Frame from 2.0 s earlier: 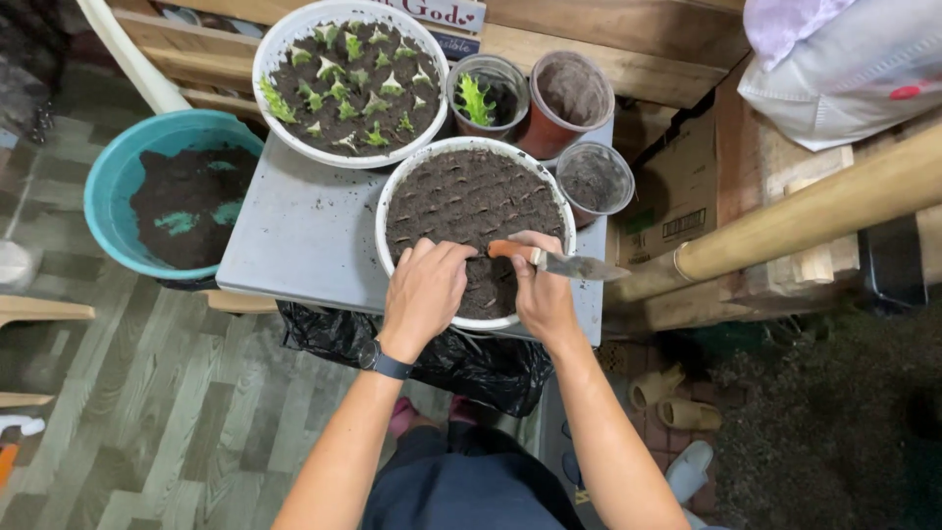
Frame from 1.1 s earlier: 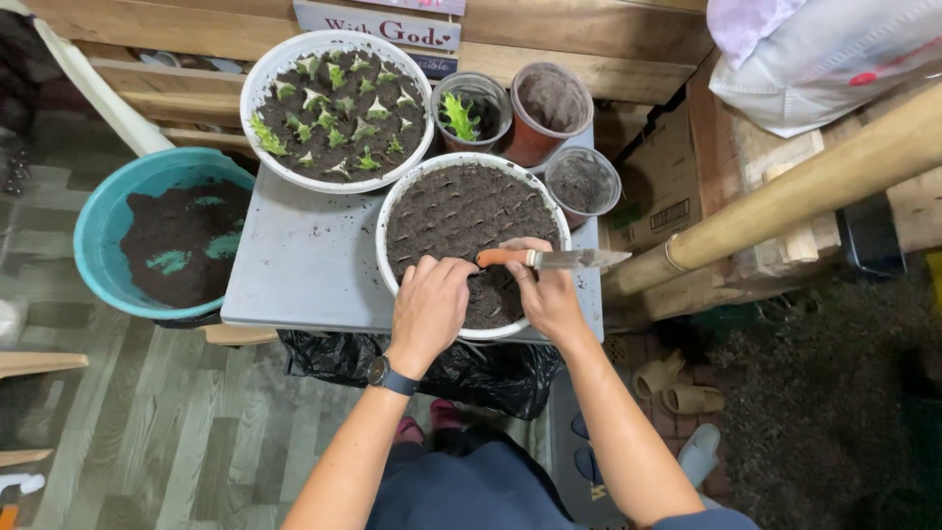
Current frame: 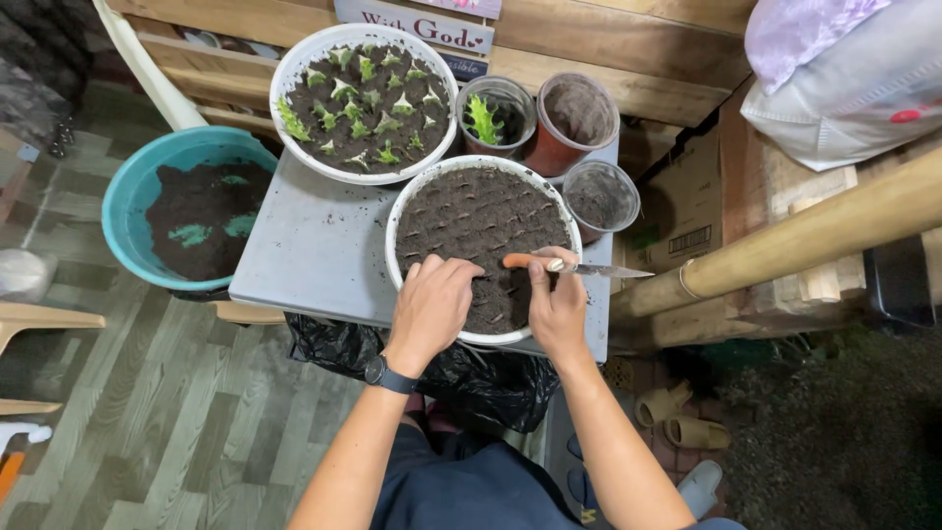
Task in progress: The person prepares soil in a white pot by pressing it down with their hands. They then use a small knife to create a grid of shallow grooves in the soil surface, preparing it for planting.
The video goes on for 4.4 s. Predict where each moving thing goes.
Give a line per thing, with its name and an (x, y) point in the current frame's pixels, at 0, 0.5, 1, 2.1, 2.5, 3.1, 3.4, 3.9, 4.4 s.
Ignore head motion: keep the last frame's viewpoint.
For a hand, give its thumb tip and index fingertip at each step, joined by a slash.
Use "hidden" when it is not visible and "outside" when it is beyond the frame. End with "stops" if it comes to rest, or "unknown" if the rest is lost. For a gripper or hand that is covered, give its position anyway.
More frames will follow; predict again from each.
small knife with orange handle: (571, 266) (567, 283) (537, 286) (565, 276) (564, 251) (566, 243) (563, 236) (574, 219) (568, 246)
left hand: (467, 286)/(478, 273) (469, 284)/(477, 270) (464, 281)/(471, 262) (464, 284)/(474, 259) (469, 288)/(487, 264) (470, 276)/(489, 251) (471, 276)/(490, 252) (470, 277)/(488, 261) (488, 281)/(485, 270)
right hand: (533, 261)/(539, 255) (527, 271)/(525, 256) (503, 279)/(504, 254) (521, 266)/(526, 248) (530, 252)/(539, 245) (532, 250)/(541, 243) (532, 245)/(543, 239) (541, 228)/(550, 227) (538, 255)/(547, 249)

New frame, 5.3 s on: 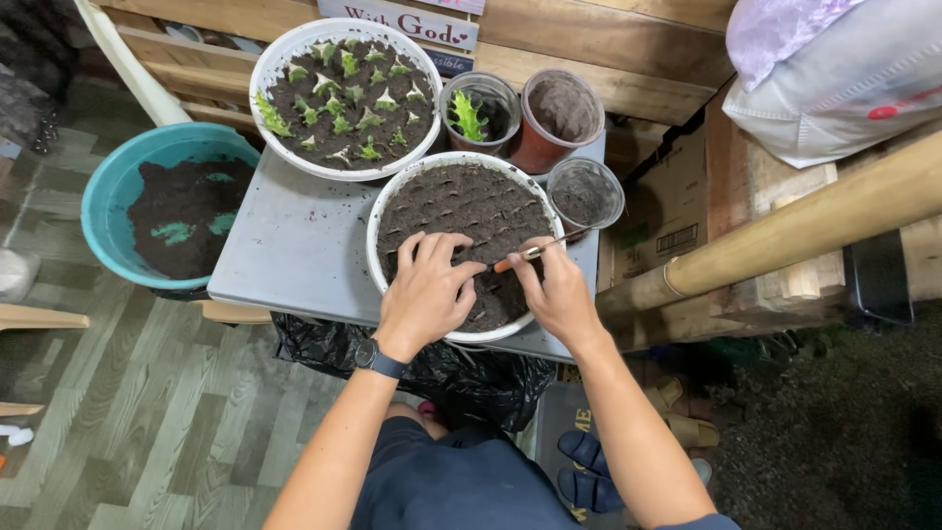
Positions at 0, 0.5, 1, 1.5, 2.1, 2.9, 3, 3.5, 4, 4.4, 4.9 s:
small knife with orange handle: (540, 249) (530, 251) (576, 245) (549, 260) (577, 253) (577, 242) (579, 239) (571, 245) (604, 233) (583, 214) (560, 218)
left hand: (467, 286)/(478, 269) (467, 287)/(475, 273) (492, 279)/(484, 262) (494, 272)/(490, 266) (496, 272)/(491, 266) (509, 281)/(508, 261) (511, 283)/(512, 261) (503, 284)/(509, 268) (506, 284)/(509, 267) (502, 280)/(503, 264) (490, 272)/(498, 256)
right hand: (516, 257)/(526, 251) (505, 261)/(517, 255) (541, 250)/(540, 243) (529, 265)/(522, 249) (549, 261)/(552, 247) (548, 251)/(556, 241) (546, 249)/(554, 241) (547, 254)/(555, 242) (568, 235)/(564, 228) (552, 227)/(554, 220) (542, 227)/(549, 220)

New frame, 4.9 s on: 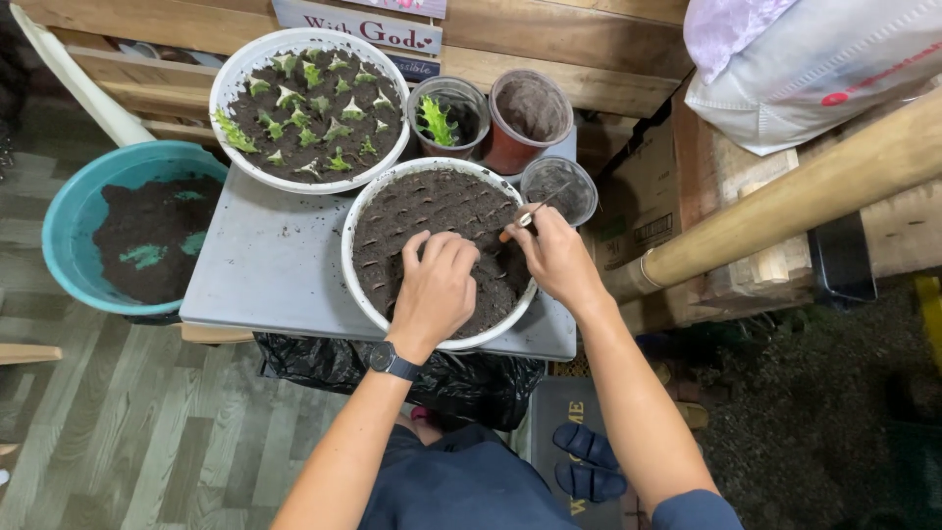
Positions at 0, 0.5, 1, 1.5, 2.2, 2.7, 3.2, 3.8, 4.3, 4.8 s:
small knife with orange handle: (531, 215) (511, 221) (502, 225) (511, 227) (497, 214) (479, 206) (542, 205) (526, 209) (550, 208) (556, 216)
left hand: (466, 273)/(473, 256) (453, 260)/(461, 248) (448, 259)/(455, 250) (447, 259)/(455, 242) (437, 257)/(447, 239) (439, 254)/(447, 241) (460, 270)/(468, 250) (460, 271)/(465, 255) stops
right hand: (515, 225)/(521, 218) (492, 236)/(503, 224) (477, 242)/(485, 231) (492, 237)/(480, 226) (473, 227)/(466, 222) (468, 220)/(476, 203) (516, 221)/(525, 212) (510, 221)/(503, 213) (533, 221)/(539, 210) (531, 221)/(524, 211)

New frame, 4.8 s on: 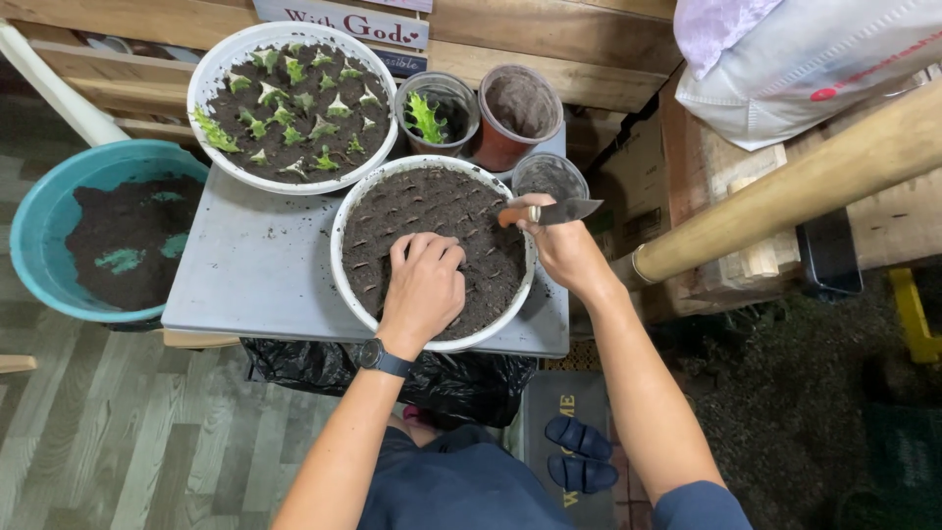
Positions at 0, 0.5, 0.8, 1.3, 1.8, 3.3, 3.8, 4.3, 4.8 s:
small knife with orange handle: (546, 213) (543, 201) (551, 216) (543, 202) (542, 188) (540, 226) (551, 219) (538, 240) (561, 241)
right hand: (521, 219)/(514, 210) (526, 206)/(514, 206) (532, 218)/(520, 206) (524, 211)/(510, 203) (533, 206)/(515, 192) (525, 238)/(533, 225) (527, 233)/(538, 225) (531, 247)/(535, 237) (535, 249)/(523, 243)

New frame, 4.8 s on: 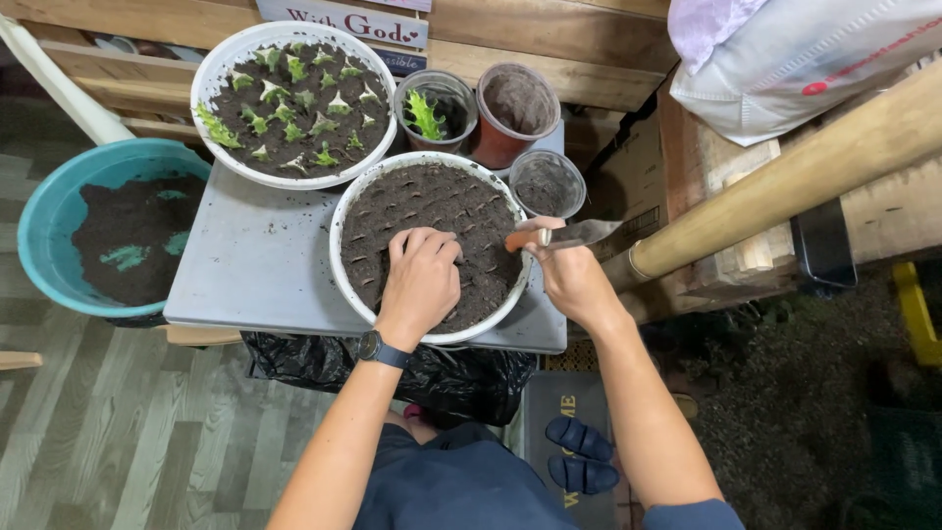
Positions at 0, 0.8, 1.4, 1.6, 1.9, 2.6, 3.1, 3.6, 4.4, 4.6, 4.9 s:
small knife with orange handle: (558, 236) (549, 238) (551, 235) (586, 211) (554, 226) (558, 210) (528, 208) (553, 203) (556, 195) (568, 216) (562, 251)
right hand: (531, 243)/(520, 237) (537, 243)/(525, 237) (535, 239)/(524, 234) (554, 217)/(546, 206) (538, 230)/(529, 223) (536, 217)/(523, 219) (519, 214)/(509, 213) (530, 212)/(521, 199) (534, 206)/(523, 197) (540, 228)/(536, 221) (536, 257)/(529, 250)

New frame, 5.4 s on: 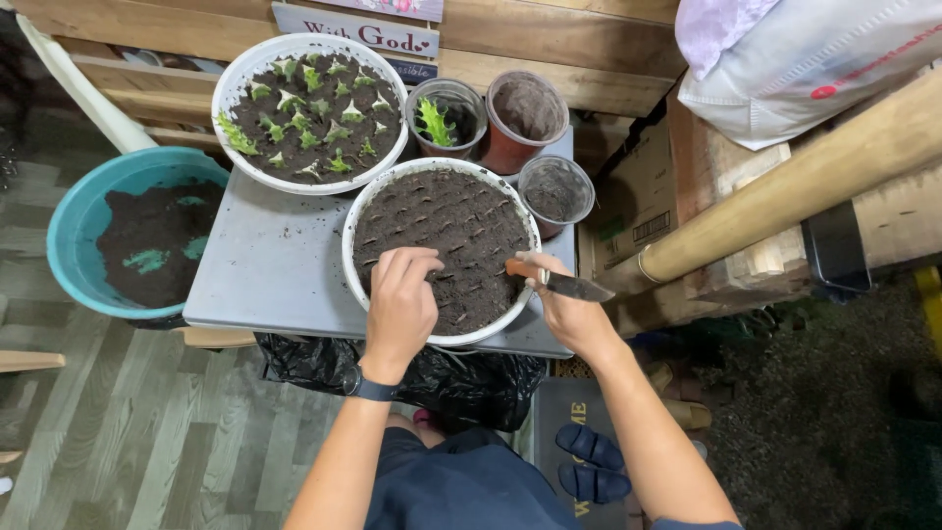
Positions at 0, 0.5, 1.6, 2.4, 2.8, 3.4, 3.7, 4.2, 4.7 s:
small knife with orange handle: (555, 281) (557, 254) (566, 260) (532, 258) (542, 250) (536, 266) (540, 268) (553, 263) (535, 286)
left hand: (419, 282)/(436, 269) (395, 276)/(418, 266) (400, 277)/(421, 272) (399, 274)/(419, 270) (401, 273)/(419, 269) (413, 262)/(424, 262) stops
right hand: (533, 276)/(523, 254) (531, 254)/(520, 237) (535, 264)/(531, 252) (527, 264)/(521, 259) (520, 255)/(514, 240) (516, 269)/(512, 256) (519, 271)/(508, 264) (522, 268)/(515, 261) (512, 285)/(509, 265)

